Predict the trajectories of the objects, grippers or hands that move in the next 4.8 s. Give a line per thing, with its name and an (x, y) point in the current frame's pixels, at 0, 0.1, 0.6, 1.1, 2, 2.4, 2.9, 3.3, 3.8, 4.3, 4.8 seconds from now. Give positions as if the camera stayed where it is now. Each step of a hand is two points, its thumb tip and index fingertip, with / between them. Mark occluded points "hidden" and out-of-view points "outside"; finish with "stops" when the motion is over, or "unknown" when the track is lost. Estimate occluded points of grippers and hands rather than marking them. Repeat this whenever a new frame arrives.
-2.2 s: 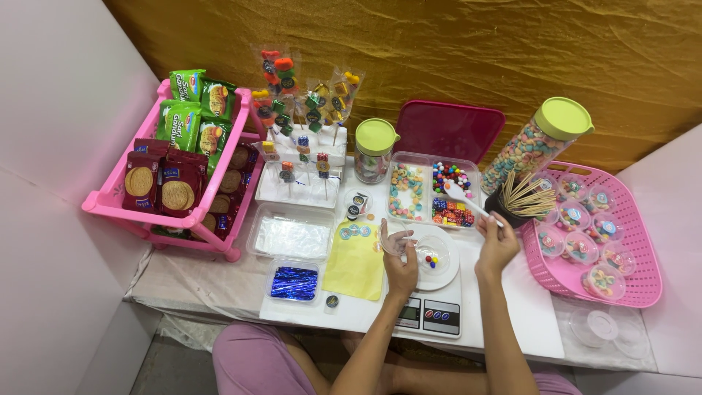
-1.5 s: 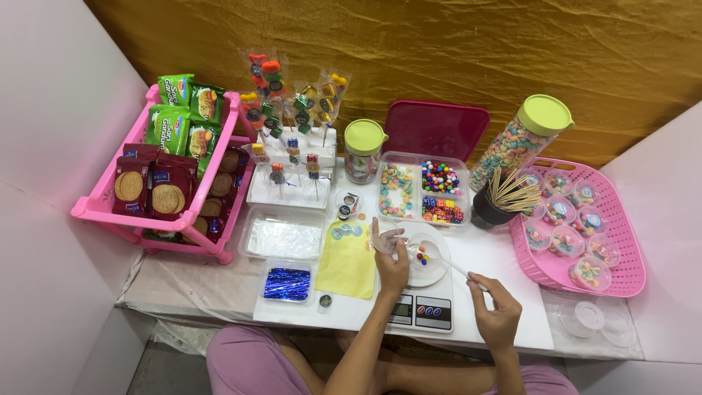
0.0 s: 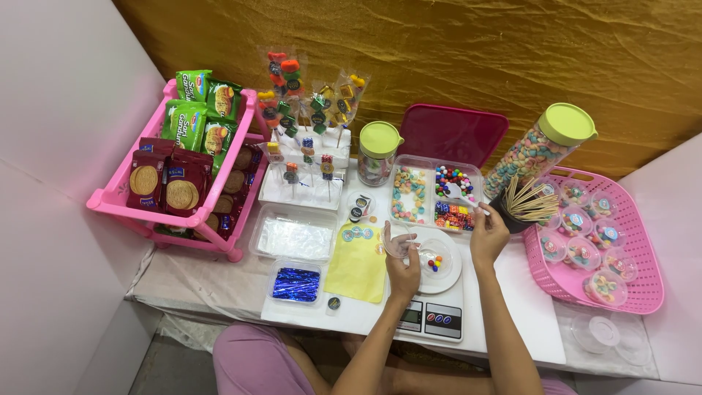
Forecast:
white plastic spoon: (468, 201) (469, 200) (472, 199) (468, 199) (465, 198) (464, 198) (467, 202) (480, 231) (478, 240) (460, 200) (464, 204)
right hand: (480, 209)/(480, 202) (483, 209)/(483, 202) (491, 211)/(493, 204) (484, 208)/(485, 201) (474, 204)/(472, 199) (474, 206)/(473, 201) (486, 214)/(487, 208) (511, 242)/(513, 238) (503, 256)/(503, 250) (467, 207)/(468, 200) (486, 216)/(487, 210)

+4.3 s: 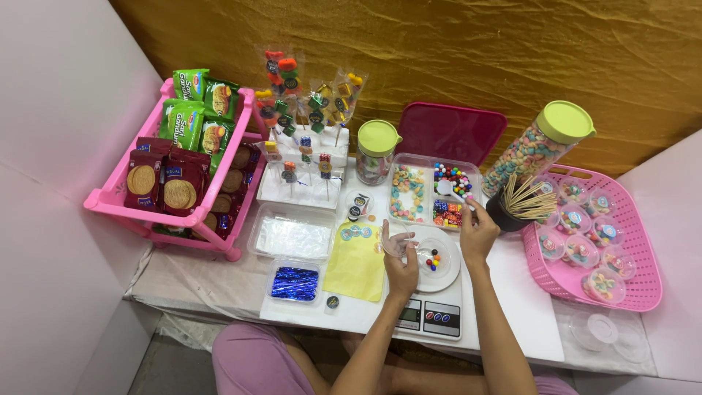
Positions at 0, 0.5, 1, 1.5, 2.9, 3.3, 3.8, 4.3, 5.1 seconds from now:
white plastic spoon: (458, 196) (463, 201) (466, 263) (476, 198) (462, 195) (461, 196) (470, 201) (486, 262) (480, 268)
left hand: (410, 245)/(384, 222) (409, 246)/(384, 222) (411, 244)/(386, 221) (410, 246)/(385, 221) (412, 245)/(388, 222) (413, 245)/(389, 221) (413, 245)/(389, 221) (414, 243)/(390, 220) (415, 234)/(401, 215)
right hand: (465, 204)/(467, 197) (485, 213)/(486, 207) (488, 274)/(486, 266) (486, 209)/(490, 202) (474, 205)/(474, 198) (474, 207)/(474, 200) (490, 215)/(492, 208) (515, 275)/(514, 268) (503, 290)/(503, 282)

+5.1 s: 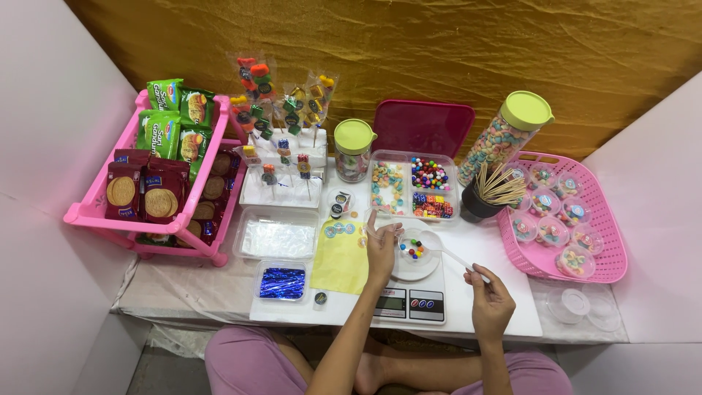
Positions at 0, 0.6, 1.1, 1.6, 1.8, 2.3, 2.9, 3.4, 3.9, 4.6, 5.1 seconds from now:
white plastic spoon: (453, 256) (442, 254) (463, 241) (461, 195) (461, 192) (456, 188) (453, 189) (455, 192) (450, 194) (452, 188) (446, 185)
left hand: (390, 227)/(376, 210) (390, 232)/(377, 214) (388, 234)/(372, 215) (387, 240)/(370, 218) stops
right hand: (475, 274)/(475, 266) (462, 273)/(461, 264) (483, 257)/(485, 248) (480, 209)/(483, 201) (475, 203)/(476, 196) (465, 198)/(467, 191) (458, 195)/(460, 188) (456, 200)/(457, 195) (452, 202)/(452, 197) (454, 194)/(455, 189) (450, 190)/(450, 184)

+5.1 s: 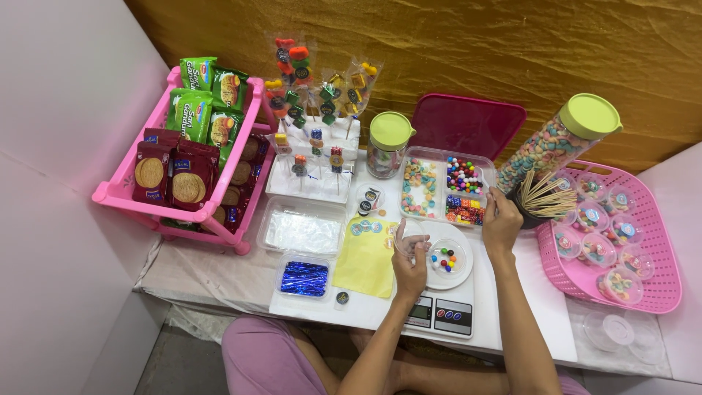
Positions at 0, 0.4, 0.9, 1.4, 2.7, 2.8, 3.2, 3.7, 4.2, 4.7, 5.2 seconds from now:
white plastic spoon: (486, 188) (485, 192) (493, 205) (480, 266) (476, 183) (475, 182) (479, 192) (478, 197) (493, 233) (478, 266) (493, 206)
right hand: (490, 193)/(490, 187) (495, 203)/(498, 197) (513, 222)/(516, 215) (510, 287)/(511, 279) (482, 173)/(484, 176) (481, 172)/(482, 175) (490, 194)/(489, 191) (499, 210)/(498, 205) (527, 249)/(526, 244) (507, 287)/(503, 281) (505, 215)/(508, 210)

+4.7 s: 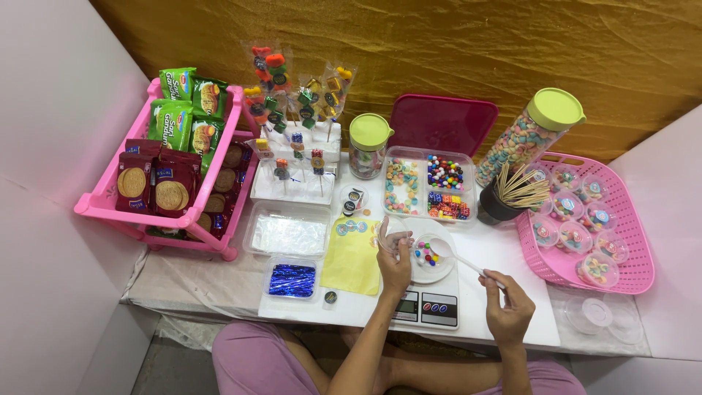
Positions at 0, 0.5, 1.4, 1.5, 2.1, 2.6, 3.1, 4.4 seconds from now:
white plastic spoon: (462, 260) (474, 201) (464, 191) (465, 197) (485, 250) (452, 187) (450, 190) (482, 219)
right hand: (491, 279)/(486, 273) (486, 209)/(488, 204) (483, 204)/(485, 198) (490, 211)/(490, 206) (507, 261)/(505, 254) (462, 195)/(462, 189) (463, 201)/(462, 194) (500, 235)/(502, 228)

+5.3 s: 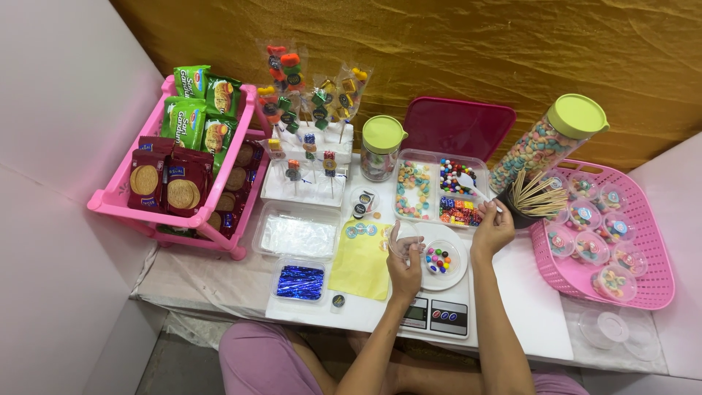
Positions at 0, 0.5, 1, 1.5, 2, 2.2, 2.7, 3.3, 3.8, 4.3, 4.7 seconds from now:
white plastic spoon: (478, 192) (489, 225) (493, 249) (483, 194) (479, 189) (477, 191) (477, 189) (482, 204) (478, 266) (479, 270) (489, 274)
right hand: (493, 203)/(496, 198) (517, 242)/(516, 236) (517, 268)/(517, 261) (488, 203)/(491, 198) (486, 198)/(488, 192) (487, 201)/(489, 194) (490, 200)/(492, 194) (504, 217)/(505, 211) (512, 283)/(509, 276) (499, 292)/(500, 284) (522, 292)/(522, 282)

